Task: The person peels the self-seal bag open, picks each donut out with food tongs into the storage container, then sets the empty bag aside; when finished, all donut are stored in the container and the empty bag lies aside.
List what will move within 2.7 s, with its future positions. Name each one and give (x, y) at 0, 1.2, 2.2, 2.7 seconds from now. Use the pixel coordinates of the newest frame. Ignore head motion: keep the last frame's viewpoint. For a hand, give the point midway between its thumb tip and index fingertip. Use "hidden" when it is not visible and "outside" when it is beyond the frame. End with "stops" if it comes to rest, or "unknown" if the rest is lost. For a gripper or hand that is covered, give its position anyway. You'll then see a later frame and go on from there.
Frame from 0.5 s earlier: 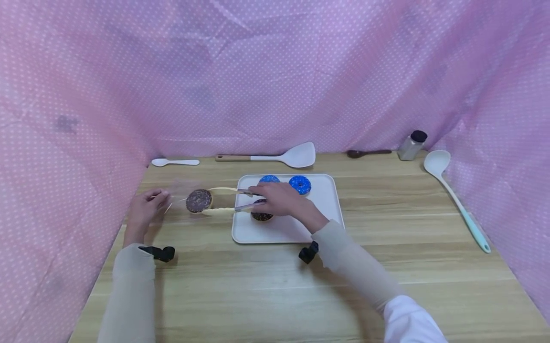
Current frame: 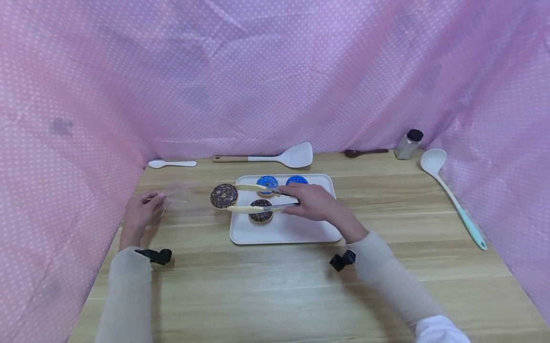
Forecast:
chocolate sprinkled donut: (224, 196) (286, 204) (290, 208) (290, 208)
metal food tongs with cream tips: (265, 198) (326, 215) (360, 190) (387, 192)
left hand: (157, 195) (154, 200) (157, 203) (167, 206)
right hand: (276, 201) (339, 220) (366, 202) (387, 205)

